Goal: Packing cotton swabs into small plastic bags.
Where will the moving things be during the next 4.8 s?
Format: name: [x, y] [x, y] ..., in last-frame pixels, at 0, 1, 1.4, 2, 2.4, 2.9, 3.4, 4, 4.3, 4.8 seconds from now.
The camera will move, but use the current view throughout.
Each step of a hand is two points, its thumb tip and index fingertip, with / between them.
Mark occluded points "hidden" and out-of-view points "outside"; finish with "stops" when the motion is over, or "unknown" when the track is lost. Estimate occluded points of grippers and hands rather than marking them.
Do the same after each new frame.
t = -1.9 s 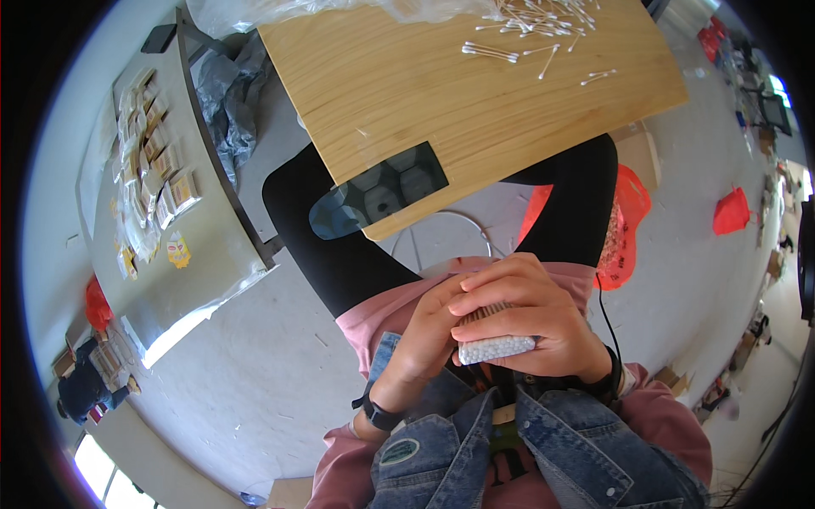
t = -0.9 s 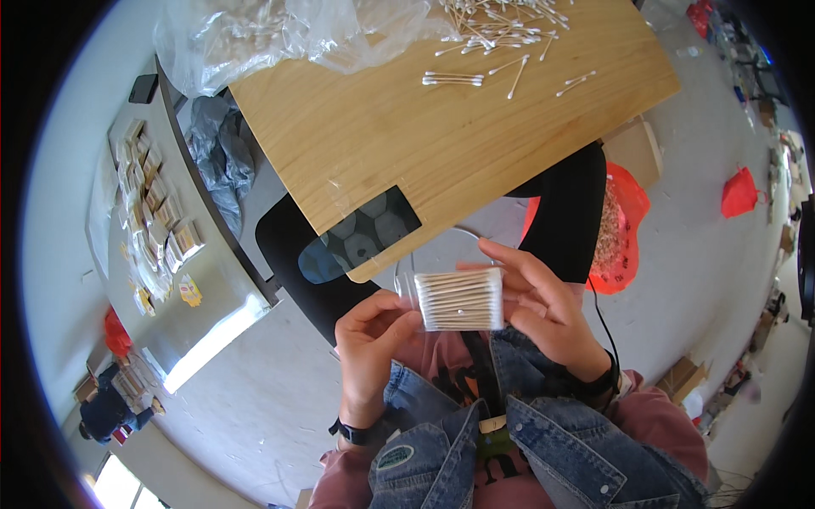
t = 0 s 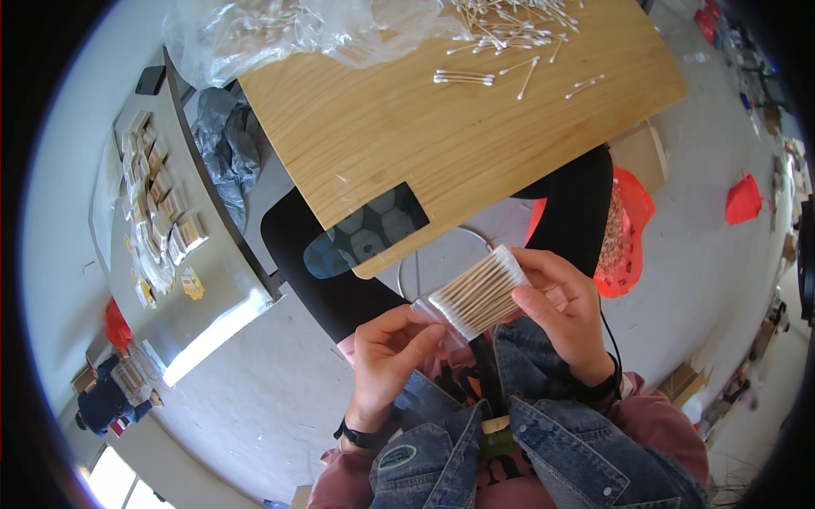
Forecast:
small clear bag of cotton swabs with yellow label: [478, 295] [455, 273] [452, 275] [469, 301] [484, 316] [487, 318] [489, 321] [477, 279] [473, 261] [438, 255]
left hand: [437, 330]/[440, 314] [471, 306]/[468, 297] [454, 299]/[424, 272] [487, 298]/[456, 259] [502, 311]/[476, 270] [506, 315]/[484, 275] [512, 319]/[487, 273] [480, 294]/[448, 251] [465, 289]/[455, 259] [393, 245]/[401, 230]
right hand: [516, 293]/[502, 251] [488, 275]/[490, 266] [502, 264]/[505, 259] [512, 273]/[494, 258] [494, 291]/[476, 279] [495, 294]/[478, 281] [494, 297]/[477, 282] [523, 273]/[523, 262] [509, 255]/[516, 241] [478, 259]/[485, 247]

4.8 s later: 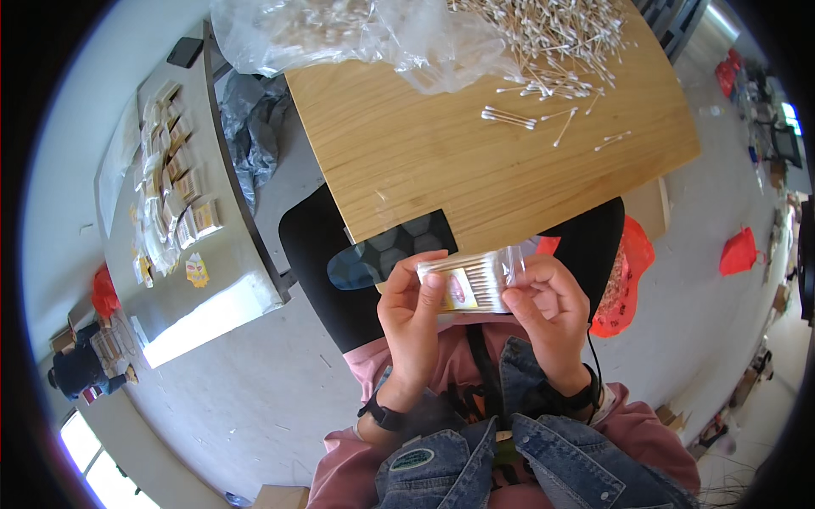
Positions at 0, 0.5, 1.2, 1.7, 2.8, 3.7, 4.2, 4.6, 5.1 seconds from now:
small clear bag of cotton swabs with yellow label: [469, 284] [493, 306] [481, 293] [487, 228] [481, 226] [483, 319] [486, 355] stops
left hand: [427, 268]/[434, 254] [494, 331]/[489, 302] [478, 291]/[474, 265] [482, 236]/[481, 209] [473, 222]/[473, 211] [468, 269]/[466, 280] [461, 309]/[487, 308] stops
right hand: [506, 292]/[514, 281] [522, 294]/[524, 277] [494, 304]/[494, 277] [501, 221]/[497, 206] [498, 215]/[498, 211] [515, 271]/[505, 237] [470, 374]/[457, 349] [471, 376]/[456, 350] [475, 375]/[459, 341]

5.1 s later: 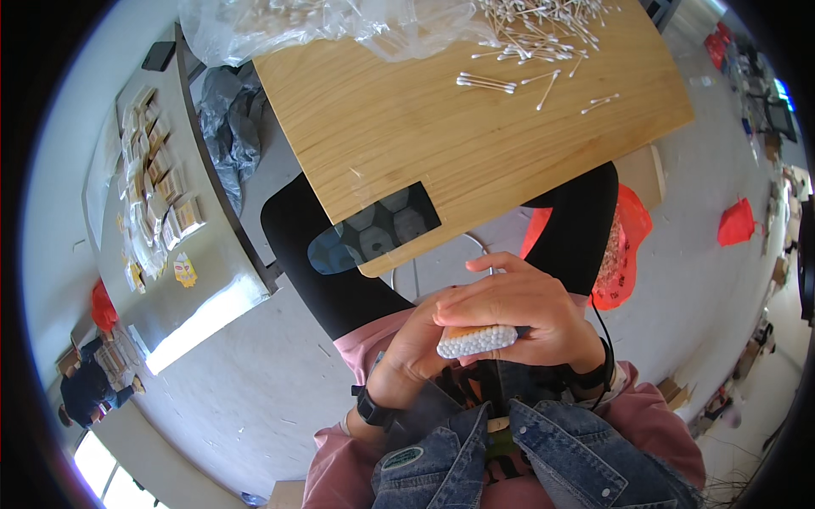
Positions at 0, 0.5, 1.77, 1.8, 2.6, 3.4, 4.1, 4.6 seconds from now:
small clear bag of cotton swabs with yellow label: [476, 335] [473, 341] [467, 178] [474, 184] [482, 192] [477, 190] [474, 200] [475, 205]
left hand: [448, 283]/[480, 286] [450, 292]/[480, 293] [472, 205]/[469, 198] [472, 204]/[469, 197] [471, 199]/[468, 190] [483, 207]/[476, 198] [461, 198]/[456, 191] [456, 210]/[455, 207]
right hand: [467, 357]/[446, 321] [463, 367]/[446, 324] [503, 189]/[497, 186] [505, 188]/[498, 185] [498, 191]/[499, 183] [499, 188]/[499, 186] [495, 193]/[501, 189] [501, 190]/[500, 185]

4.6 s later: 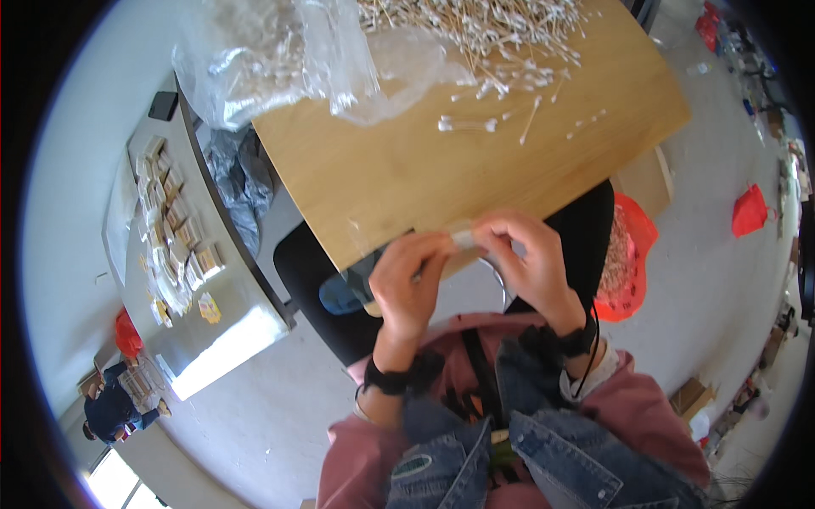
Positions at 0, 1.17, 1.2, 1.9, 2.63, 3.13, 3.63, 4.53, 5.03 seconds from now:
small clear bag of cotton swabs with yellow label: [461, 246] [458, 426] [462, 426] [472, 435] [468, 437] [476, 431] [483, 425] [481, 423] [487, 400]
left hand: [445, 251]/[442, 249] [438, 381]/[457, 372] [443, 381]/[463, 370] [450, 395]/[483, 378] unknown
right hand: [484, 229]/[483, 225] [477, 426]/[438, 416] [473, 432]/[432, 425] [468, 440]/[444, 438] [466, 435]/[442, 431] [469, 437]/[444, 432] [466, 439]/[445, 430] [467, 433]/[446, 424] [467, 425]/[456, 406]

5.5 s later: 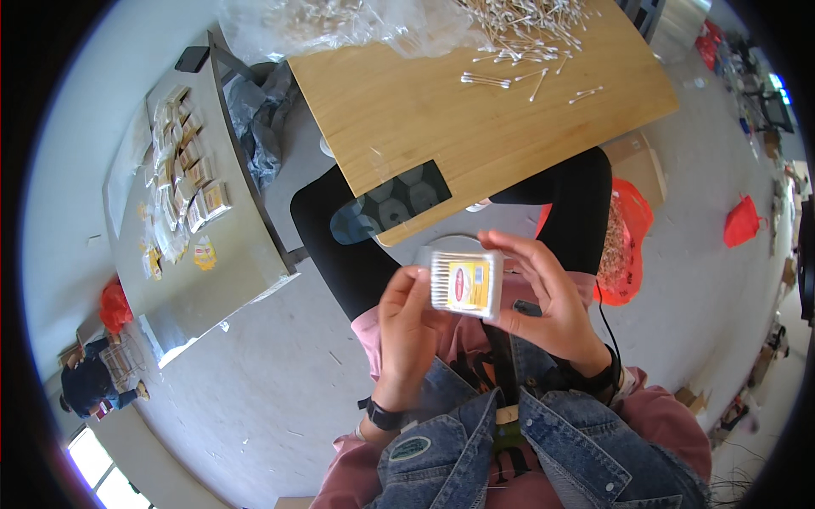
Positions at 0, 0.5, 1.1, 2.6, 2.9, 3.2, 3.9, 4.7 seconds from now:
small clear bag of cotton swabs with yellow label: [463, 282] [438, 227] [444, 221] [474, 225] [481, 241] [483, 248] [461, 245] [455, 260]
left hand: [421, 273]/[433, 271] [439, 262]/[439, 253] [462, 242]/[459, 244] [455, 248]/[399, 220] [487, 267]/[426, 247] [490, 271]/[435, 261] [406, 222]/[409, 206] [433, 214]/[434, 238]
right hand: [490, 318]/[491, 243] [464, 277]/[460, 255] [473, 239]/[469, 228] [516, 230]/[521, 219] [506, 236]/[512, 228] [502, 242]/[509, 230] [515, 251]/[517, 236] [497, 272]/[499, 259]

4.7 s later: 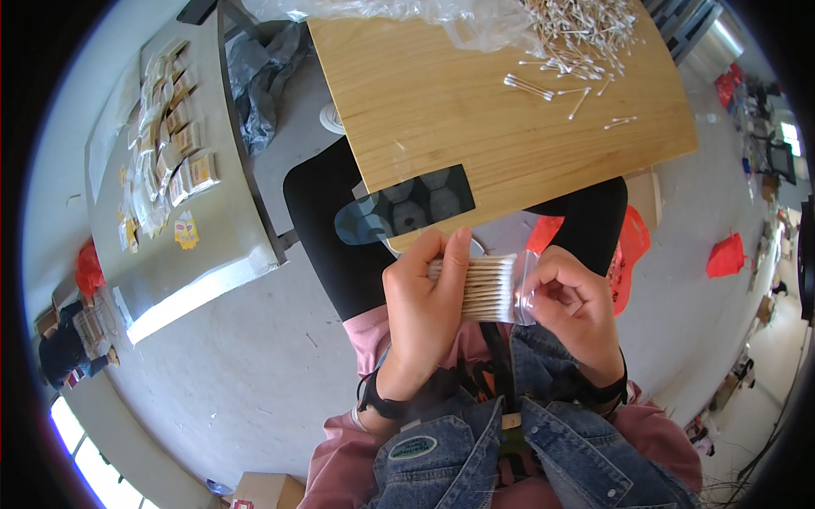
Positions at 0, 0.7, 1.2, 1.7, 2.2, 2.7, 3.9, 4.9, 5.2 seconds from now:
small clear bag of cotton swabs with yellow label: [480, 288] [496, 287] [502, 299] [511, 305] [505, 304] [498, 295] [486, 280] stops
left hand: [463, 234]/[457, 258] [458, 239]/[490, 272] [483, 257]/[492, 286] [511, 274]/[486, 295] [522, 285]/[480, 304] [469, 249]/[490, 278] [471, 235]/[464, 253] [456, 230]/[456, 252] [460, 231]/[455, 252]
right hand: [523, 307]/[527, 295] [536, 283]/[544, 279] [538, 278]/[543, 275] [530, 278]/[533, 273] [521, 282]/[520, 277] [539, 293]/[545, 290] [519, 307]/[530, 298] [515, 311]/[524, 303] [512, 306]/[523, 299]

